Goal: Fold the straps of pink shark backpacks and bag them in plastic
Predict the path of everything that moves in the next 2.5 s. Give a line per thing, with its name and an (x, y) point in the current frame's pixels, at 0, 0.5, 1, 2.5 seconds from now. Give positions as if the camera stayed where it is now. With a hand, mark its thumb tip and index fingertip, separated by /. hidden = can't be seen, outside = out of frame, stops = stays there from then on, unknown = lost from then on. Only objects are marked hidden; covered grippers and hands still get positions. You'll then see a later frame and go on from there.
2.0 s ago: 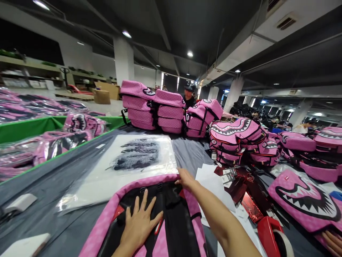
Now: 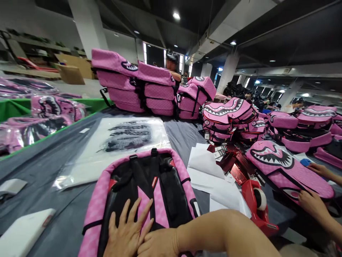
pink shark backpack: (142, 208) (141, 209) (141, 201) (144, 188)
right hand: outside (154, 193)/(151, 186) (154, 185)/(152, 169) (147, 123)/(150, 126)

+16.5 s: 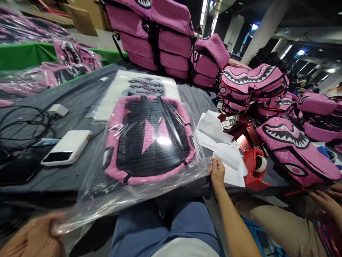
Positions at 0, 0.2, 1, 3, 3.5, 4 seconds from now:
clear plastic bag: (144, 153) (148, 154) (150, 149) hidden hidden (150, 141)
strip of clear tape: hidden hidden hidden (254, 178) (261, 195) hidden
right hand: (213, 158)/(209, 162) (211, 157)/(208, 160) (213, 158)/(209, 161) (256, 180)/(253, 181) (263, 190)/(261, 198) (228, 182)/(225, 187)

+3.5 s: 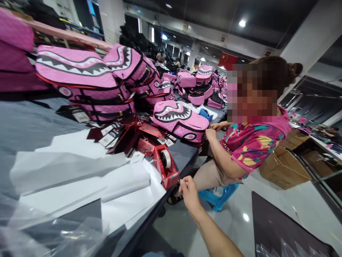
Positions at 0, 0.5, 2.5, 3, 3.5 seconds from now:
strip of clear tape: hidden hidden (180, 167) (175, 173) hidden
right hand: (178, 177)/(181, 183) outside (182, 162)/(185, 165) (176, 168)/(180, 172) unknown

